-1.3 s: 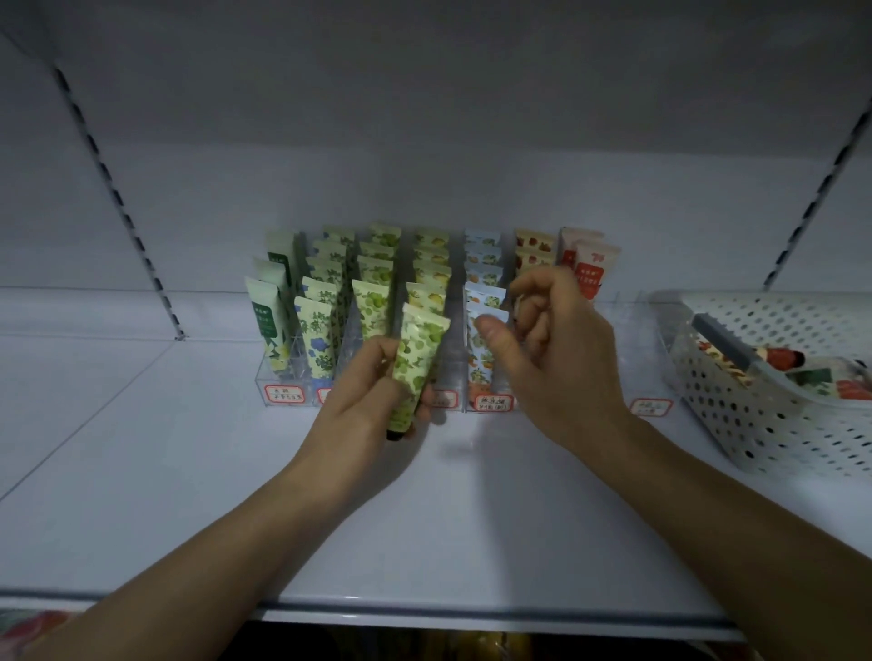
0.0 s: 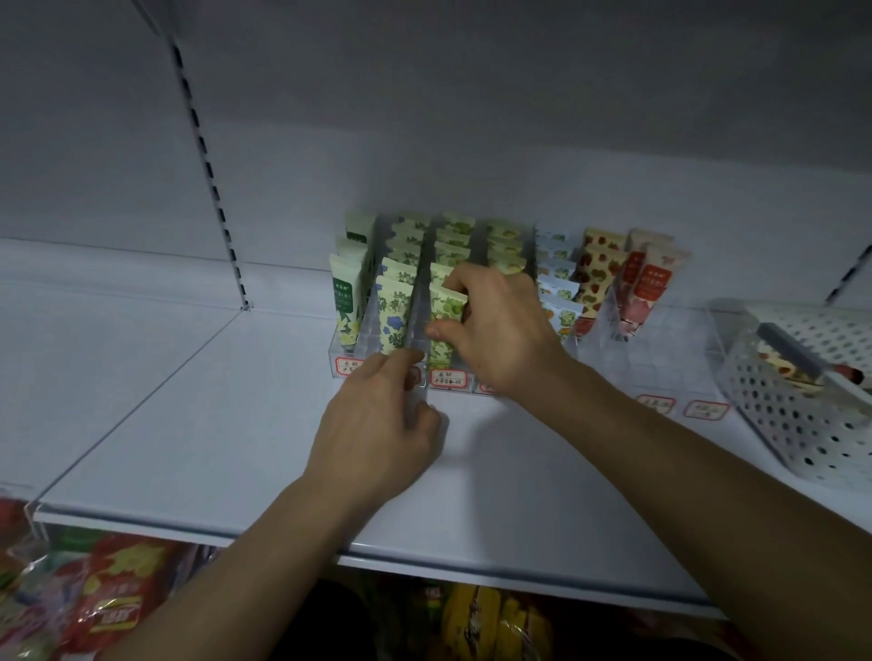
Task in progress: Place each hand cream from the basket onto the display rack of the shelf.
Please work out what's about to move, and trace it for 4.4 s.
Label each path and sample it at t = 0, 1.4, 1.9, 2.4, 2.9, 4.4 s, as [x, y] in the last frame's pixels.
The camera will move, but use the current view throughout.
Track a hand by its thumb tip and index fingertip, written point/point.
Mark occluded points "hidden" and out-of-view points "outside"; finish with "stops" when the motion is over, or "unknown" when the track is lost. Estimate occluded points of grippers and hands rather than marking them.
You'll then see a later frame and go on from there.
pale green hand cream tube with dark green label: outside outside [863, 408] outside outside [832, 234]
strawberry-patterned hand cream tube: hidden hidden hidden hidden [839, 378] [861, 254]
left hand: [430, 399]/[425, 345] outside [841, 322]/[836, 342] outside outside/[857, 307] outside/[863, 273]
right hand: [421, 320]/[443, 280] outside outside/[817, 392] outside [835, 360]/[810, 362] [774, 397]/[754, 386]

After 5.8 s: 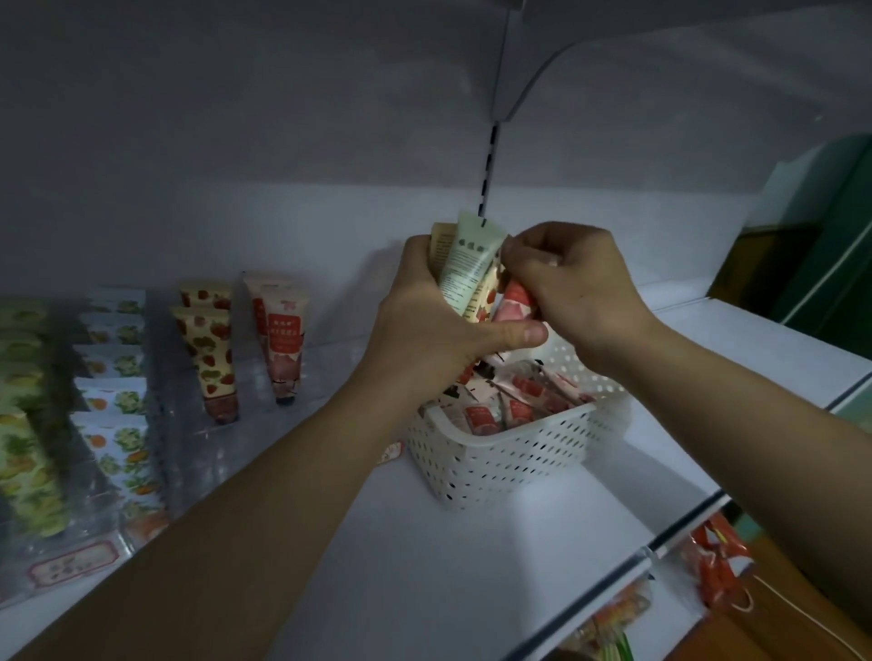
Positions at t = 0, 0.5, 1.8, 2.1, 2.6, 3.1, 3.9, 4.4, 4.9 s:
pale green hand cream tube with dark green label: [466, 268] [464, 267] [117, 480] [168, 489] [176, 488] [167, 496] [143, 492] [133, 495] [131, 488]
strawberry-patterned hand cream tube: [484, 296] [482, 294] [165, 500] [200, 524] [211, 514] [203, 527] [183, 519] [182, 518] [181, 510]
pink hand cream tube with red label: [512, 308] [501, 307] [225, 495] [253, 505] [258, 502] [256, 512] [235, 500] [305, 375] [305, 371]
pink hand cream tube with red label: hidden hidden [381, 346] [312, 336] [288, 360] [278, 354] [216, 385] stops
left hand: [547, 326]/[470, 242] [506, 332]/[471, 246] [229, 534]/[169, 412] [241, 555]/[214, 428] [251, 550]/[219, 424] [253, 564]/[207, 421] [244, 537]/[177, 417] [239, 518]/[172, 421] [228, 521]/[175, 430]
right hand: [504, 232]/[500, 258] [512, 398]/[528, 393] [365, 310]/[365, 336] [308, 307]/[310, 333] [284, 359]/[295, 349] [269, 364]/[286, 354] [194, 416]/[209, 437] [297, 328]/[310, 316] [280, 342]/[301, 322]

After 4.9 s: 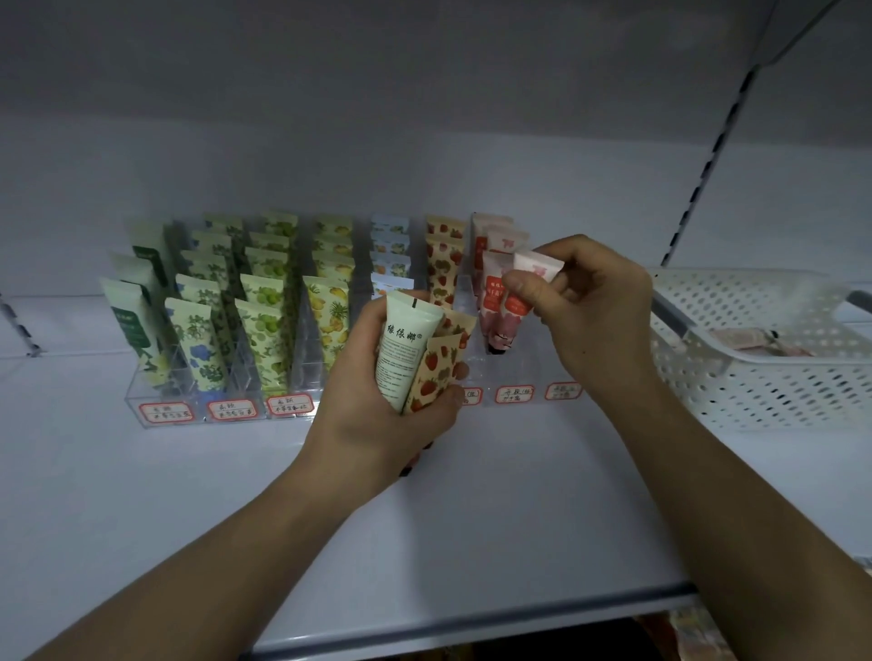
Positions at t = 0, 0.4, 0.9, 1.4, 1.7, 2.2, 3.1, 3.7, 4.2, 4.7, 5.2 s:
pale green hand cream tube with dark green label: [403, 353] [401, 351] [392, 347] [390, 341] [351, 320] [306, 297] [351, 318] [351, 313] [356, 313] [359, 319] [380, 326]
strawberry-patterned hand cream tube: [461, 327] [461, 329] [453, 322] [450, 362] [488, 296] [435, 282] [424, 273] stops
strawberry-patterned hand cream tube: [431, 377] [430, 379] [422, 379] [415, 376] [387, 349] [349, 313] [398, 339] [462, 301] [446, 308] [434, 286] [434, 286]
strawberry-patterned hand cream tube: hidden hidden hidden [428, 309] [391, 275] [331, 244] [383, 289] [389, 310] [393, 312] [400, 310] [465, 324]
pink hand cream tube with red label: [518, 300] [506, 307] [511, 314] [503, 310] stops
left hand: [455, 397]/[437, 318] [465, 396]/[434, 312] [459, 393]/[416, 289] [457, 383]/[435, 322] [428, 348]/[401, 313] [360, 287]/[358, 286] [442, 366]/[405, 300] [375, 333]/[381, 299] [379, 333]/[389, 300] [405, 331]/[405, 300] [435, 337]/[424, 321]
right hand: [507, 270]/[526, 256] [492, 276]/[518, 278] [493, 290]/[525, 289] [443, 320]/[436, 327] [511, 253]/[502, 249] [442, 240]/[449, 230] [427, 301]/[422, 289] [490, 255]/[487, 245] [460, 260]/[462, 252] [463, 273]/[472, 251] [451, 286]/[456, 296]

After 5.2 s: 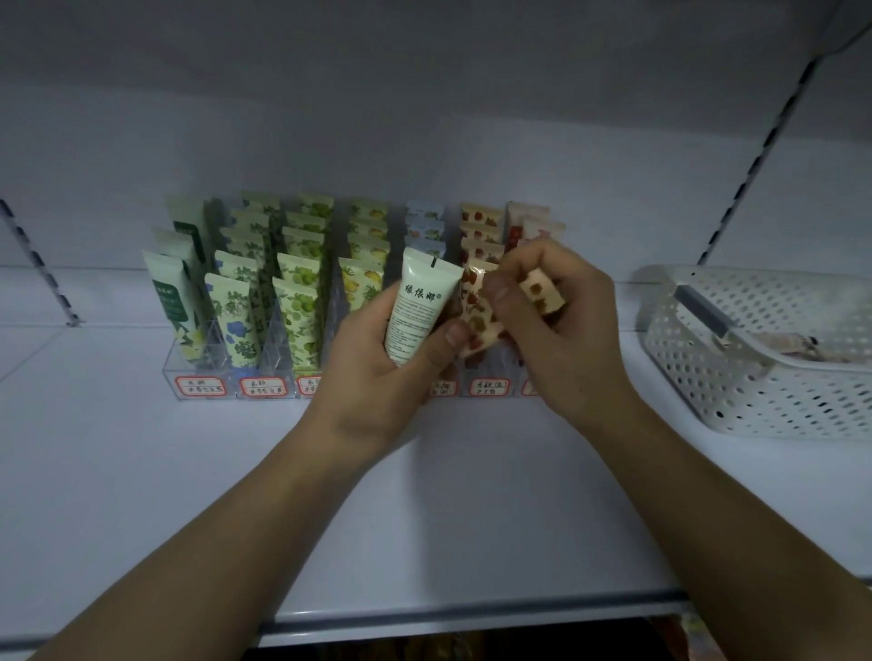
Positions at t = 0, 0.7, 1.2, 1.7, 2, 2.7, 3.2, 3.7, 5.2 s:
pale green hand cream tube with dark green label: [417, 309] [406, 311] [414, 318] [464, 312] [470, 323] [197, 316] [158, 310] [163, 311] hidden
strawberry-patterned hand cream tube: [507, 311] [499, 300] [487, 324] stops
white perforated plastic basket: [770, 352] [770, 352] [770, 352] [770, 352] [770, 352] [770, 352] hidden hidden [848, 348]
left hand: [472, 323]/[461, 307] [431, 314]/[422, 339] [438, 325]/[429, 337] [475, 355]/[469, 317] [489, 372]/[461, 330] [201, 371]/[196, 349] [200, 373]/[185, 346] [191, 380]/[185, 345] [689, 348]/[711, 337]
right hand: [491, 272]/[495, 284] [506, 268]/[505, 253] [480, 303]/[497, 309] [525, 255]/[533, 237] [486, 286]/[483, 275] [203, 288]/[214, 286] [132, 264]/[157, 255] [133, 274]/[164, 250] [781, 351]/[787, 375]

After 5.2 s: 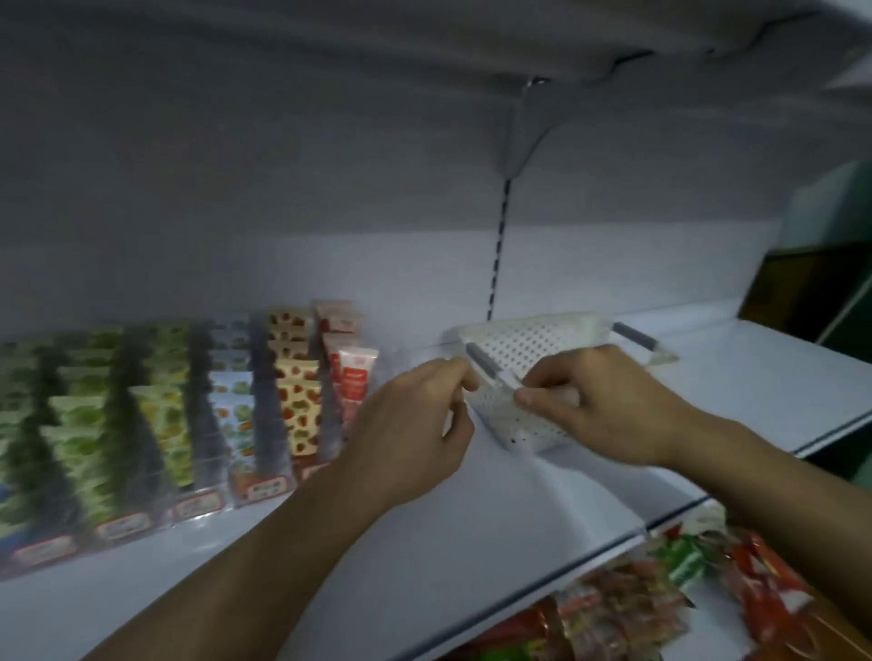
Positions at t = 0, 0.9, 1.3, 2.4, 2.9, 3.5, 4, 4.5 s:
pink hand cream tube with red label: hidden [516, 435] [521, 418] [469, 338] [470, 336] [463, 335] [474, 342] [478, 354]
pink hand cream tube with red label: hidden hidden hidden [538, 426] [497, 334] [482, 302] [465, 297] [474, 315]
yellow-green hand cream tube: hidden hidden hidden hidden hidden [495, 353] [493, 379] [498, 367]
pink hand cream tube with red label: hidden [487, 422] [487, 422] [487, 422] [487, 422] [487, 422] [498, 367] [509, 312]
white perforated plastic basket: [552, 377] [538, 421] stops
left hand: [462, 400]/[474, 388] [499, 382]/[489, 380] [494, 387]/[499, 344] [487, 339]/[478, 351] [508, 357]/[483, 323] [506, 351]/[494, 333] [519, 379]/[486, 328] [525, 376]/[504, 351]
right hand: [514, 390]/[531, 403] [540, 426]/[512, 407] [533, 426]/[518, 409] [549, 432]/[546, 429] [559, 422]/[534, 407] [505, 357]/[500, 341] [500, 442]/[484, 413] [514, 325]/[500, 349]

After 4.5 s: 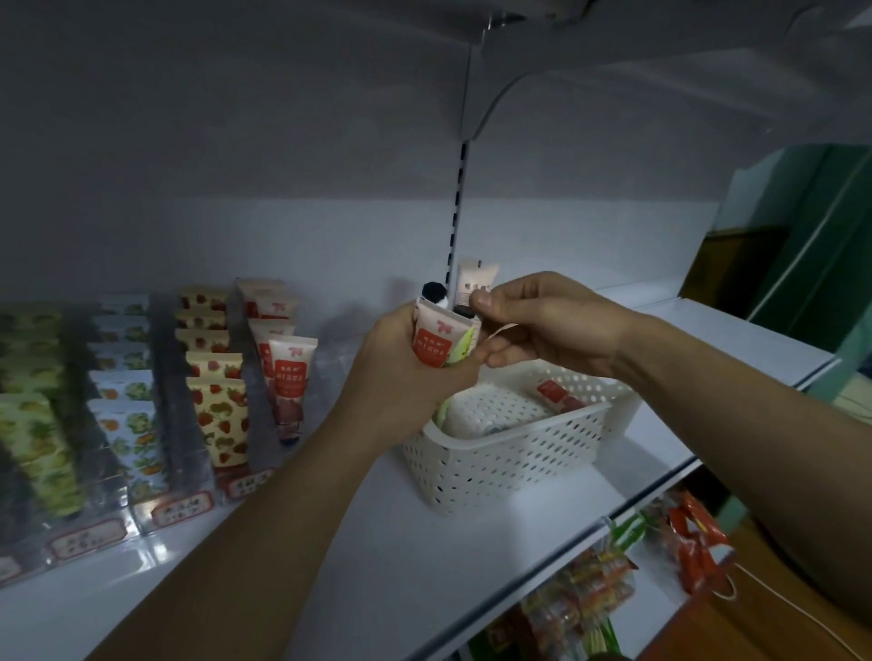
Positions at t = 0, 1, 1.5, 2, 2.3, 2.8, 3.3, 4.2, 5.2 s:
pink hand cream tube with red label: [436, 339] [296, 320] [189, 467] [221, 472] [224, 473] [226, 475] [219, 472] [204, 468] [229, 472]
pink hand cream tube with red label: [432, 296] [270, 256] [172, 405] [208, 413] [212, 415] [218, 415] [204, 413] [187, 412] [231, 419]
yellow-green hand cream tube: [459, 354] [351, 345] [227, 492] [254, 478] [256, 480] [260, 477] [252, 480] [243, 482] [271, 471]
pink hand cream tube with red label: [473, 293] [369, 320] [240, 456] [272, 433] [276, 437] [280, 436] [273, 435] [292, 409] [319, 324]
pink hand cream tube with red label: [559, 397] [454, 290] [348, 344] [352, 300] [321, 283] [315, 293] [320, 301] [302, 307] [302, 307]
left hand: [489, 364]/[465, 336] [383, 331]/[364, 310] [265, 476]/[257, 434] [289, 486]/[272, 425] [290, 489]/[269, 429] [292, 489]/[269, 425] [285, 491]/[268, 430] [285, 485]/[258, 438] [299, 491]/[287, 444]
right hand: [477, 307]/[461, 333] [435, 266]/[443, 282] [341, 341]/[337, 319] [353, 292]/[348, 275] [313, 284]/[314, 270] [306, 305]/[301, 284] [306, 319]/[321, 297] [288, 404]/[284, 388] [319, 306]/[330, 299]

